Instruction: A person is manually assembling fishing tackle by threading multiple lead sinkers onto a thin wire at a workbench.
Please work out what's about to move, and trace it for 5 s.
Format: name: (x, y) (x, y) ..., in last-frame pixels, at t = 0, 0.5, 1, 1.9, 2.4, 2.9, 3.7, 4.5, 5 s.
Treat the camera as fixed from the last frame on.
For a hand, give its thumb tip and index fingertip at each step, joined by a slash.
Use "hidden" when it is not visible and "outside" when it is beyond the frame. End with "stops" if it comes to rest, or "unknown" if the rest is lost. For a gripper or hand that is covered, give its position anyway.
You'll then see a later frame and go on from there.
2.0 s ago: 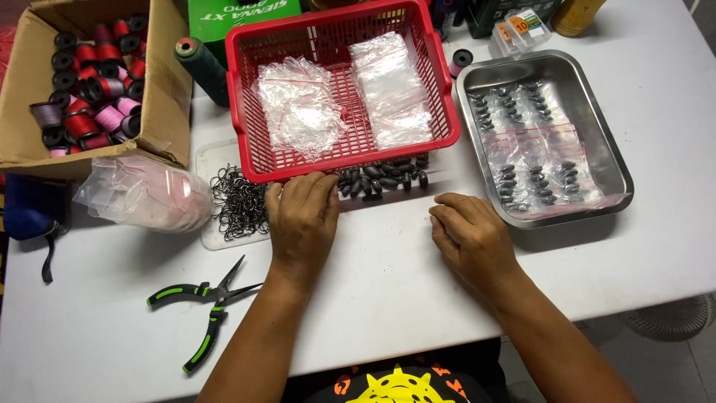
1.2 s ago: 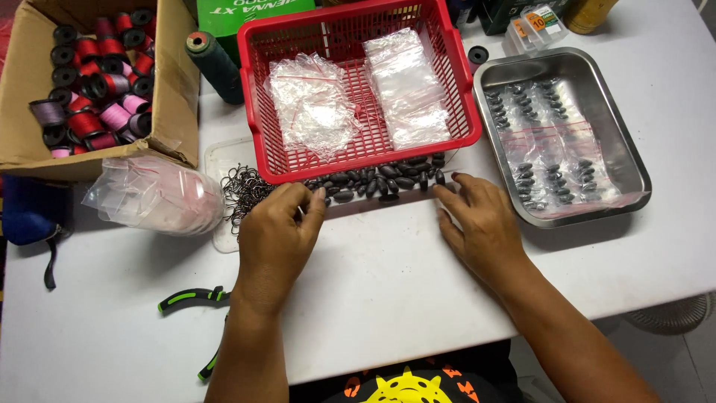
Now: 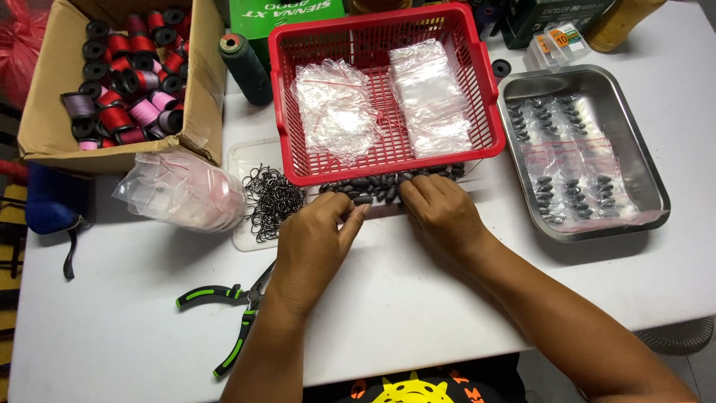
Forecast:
dark oval lead sinker: hidden hidden hidden hidden hidden hidden hidden (343, 211) (373, 215)
left hand: (364, 207)/(353, 221) (344, 199)/(336, 210) (331, 214)/(335, 210) (344, 218)/(341, 210) (349, 219)/(341, 206) (349, 221)/(341, 205) (312, 211)/(314, 206) (341, 223)/(341, 216) (370, 222)/(371, 213)
right hand: (404, 190)/(405, 188) (402, 219)/(401, 215) (367, 284)/(372, 278) (410, 218)/(403, 213) (400, 208)/(391, 202) (392, 189)/(394, 193) (375, 262)/(374, 256) stops

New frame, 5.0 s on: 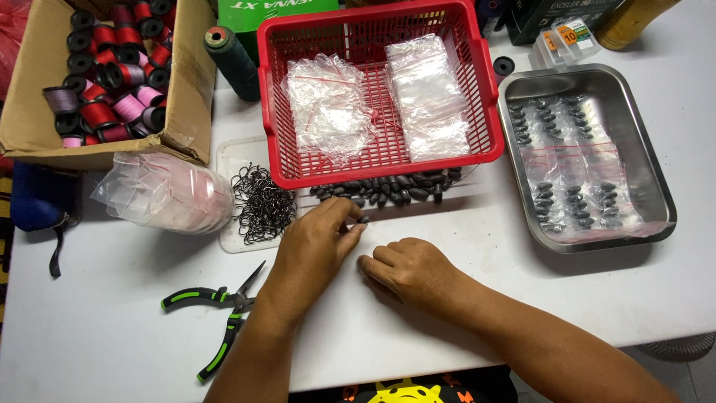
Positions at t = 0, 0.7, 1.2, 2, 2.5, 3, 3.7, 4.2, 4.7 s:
left hand: (360, 227)/(361, 218) (368, 219)/(373, 207) (373, 217)/(366, 211) (358, 212)/(364, 201) (358, 209)/(366, 207) (356, 212)/(368, 212) (411, 264)/(380, 248) (397, 240)/(358, 217) (422, 270)/(402, 266)
right hand: (367, 266)/(361, 258) (368, 264)/(360, 258) (368, 264)/(365, 258) (367, 257)/(365, 253) (367, 256)/(367, 252) (366, 262)/(362, 254) (353, 292)/(326, 278) (355, 270)/(332, 255) (362, 302)/(349, 304)

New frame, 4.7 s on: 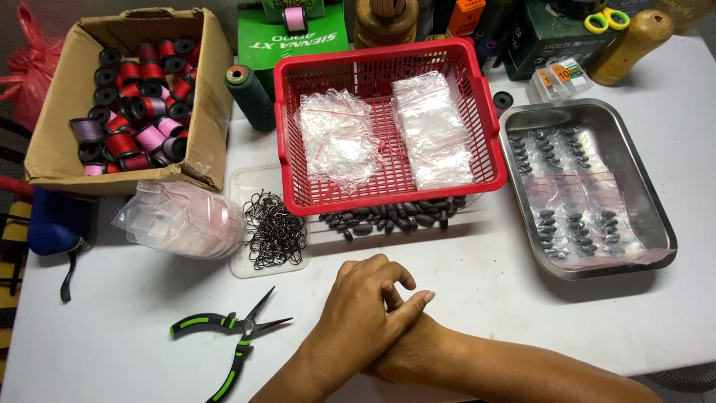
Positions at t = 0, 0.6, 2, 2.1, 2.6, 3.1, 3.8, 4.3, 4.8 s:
left hand: (430, 296)/(410, 292) (389, 257)/(362, 249) (420, 290)/(405, 232) (422, 281)/(407, 240) (404, 268)/(380, 216) (449, 321)/(416, 272) (380, 257)/(389, 230) (357, 228)/(371, 214) (379, 238)/(378, 223)
right hand: (370, 328)/(356, 329) (376, 285)/(388, 295) (374, 280)/(356, 265) (383, 275)/(352, 268) (382, 268)/(389, 220) (393, 321)/(423, 194) (398, 251)/(422, 185) (475, 190)/(483, 165) (487, 181)/(484, 178)

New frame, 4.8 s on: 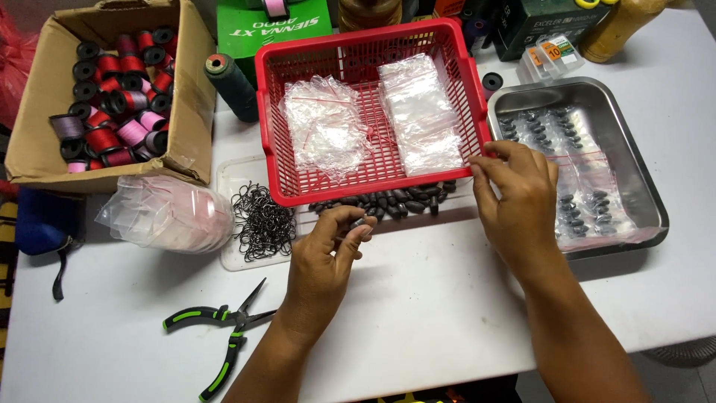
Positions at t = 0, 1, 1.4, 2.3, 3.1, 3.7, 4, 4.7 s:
dark oval lead sinker: (360, 223) (372, 236) (379, 238) (377, 212) (372, 209) (375, 213) stops
left hand: (365, 226)/(364, 212) (376, 235)/(366, 233) (383, 241)/(381, 228) (391, 211)/(368, 213) (375, 209)/(370, 197) (383, 216)/(371, 208) (384, 217)/(371, 210) (384, 218)/(380, 203)
right hand: (475, 165)/(472, 163) (429, 220)/(418, 216) (423, 225)/(415, 222) (395, 257)/(382, 256) (390, 265)/(385, 260) (390, 261)/(377, 258) stops

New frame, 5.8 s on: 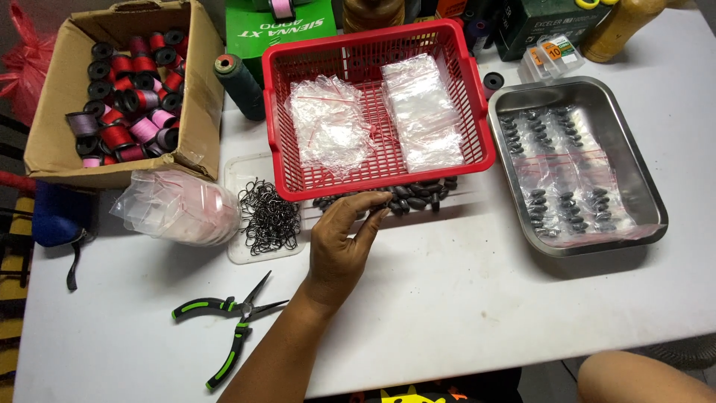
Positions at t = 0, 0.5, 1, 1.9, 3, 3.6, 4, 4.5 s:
dark oval lead sinker: (387, 204) (384, 202) (376, 201) (377, 207) (378, 209) (396, 212) (404, 214) (408, 220)
thin metal wire: hidden hidden hidden hidden hidden (425, 207) (422, 209) (422, 223)
left hand: (385, 207)/(387, 196) (384, 206)/(386, 193) (381, 207)/(380, 191) (383, 209)/(380, 198) (385, 210)/(383, 200) (399, 215)/(397, 201) (403, 217)/(403, 203) (409, 223)/(410, 211)

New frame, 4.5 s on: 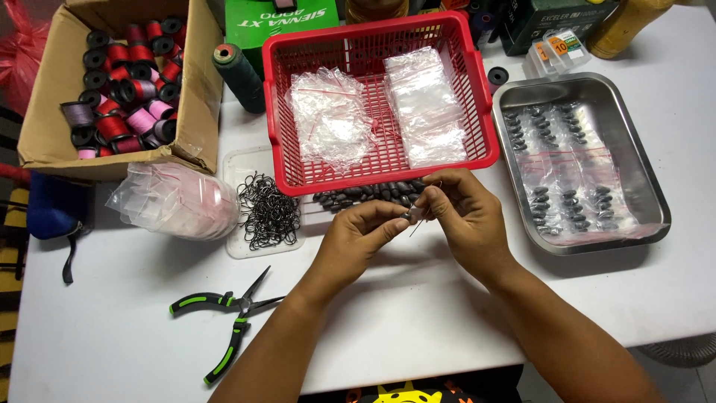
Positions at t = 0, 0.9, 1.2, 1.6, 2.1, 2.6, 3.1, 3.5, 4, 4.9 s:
thin metal wire: (422, 219) (426, 229) (425, 230) (424, 232) (421, 233) (402, 236) (414, 238) (413, 237) (414, 240) (409, 232)
left hand: (409, 219)/(410, 207) (412, 225)/(424, 224) (410, 225)/(423, 222) (409, 224)/(422, 222) (410, 222)/(420, 221) (411, 223)/(422, 219) (409, 223)/(420, 221) (409, 221)/(418, 222) (407, 221)/(416, 220) (407, 221)/(398, 216)
right hand: (425, 190)/(419, 182) (427, 190)/(416, 182) (423, 192)/(415, 185) (419, 195)/(414, 189) (413, 198)/(404, 200) (412, 199)/(400, 206) (419, 197)/(406, 204) (411, 202)/(403, 208) (414, 200)/(408, 204) (418, 198)/(412, 204)

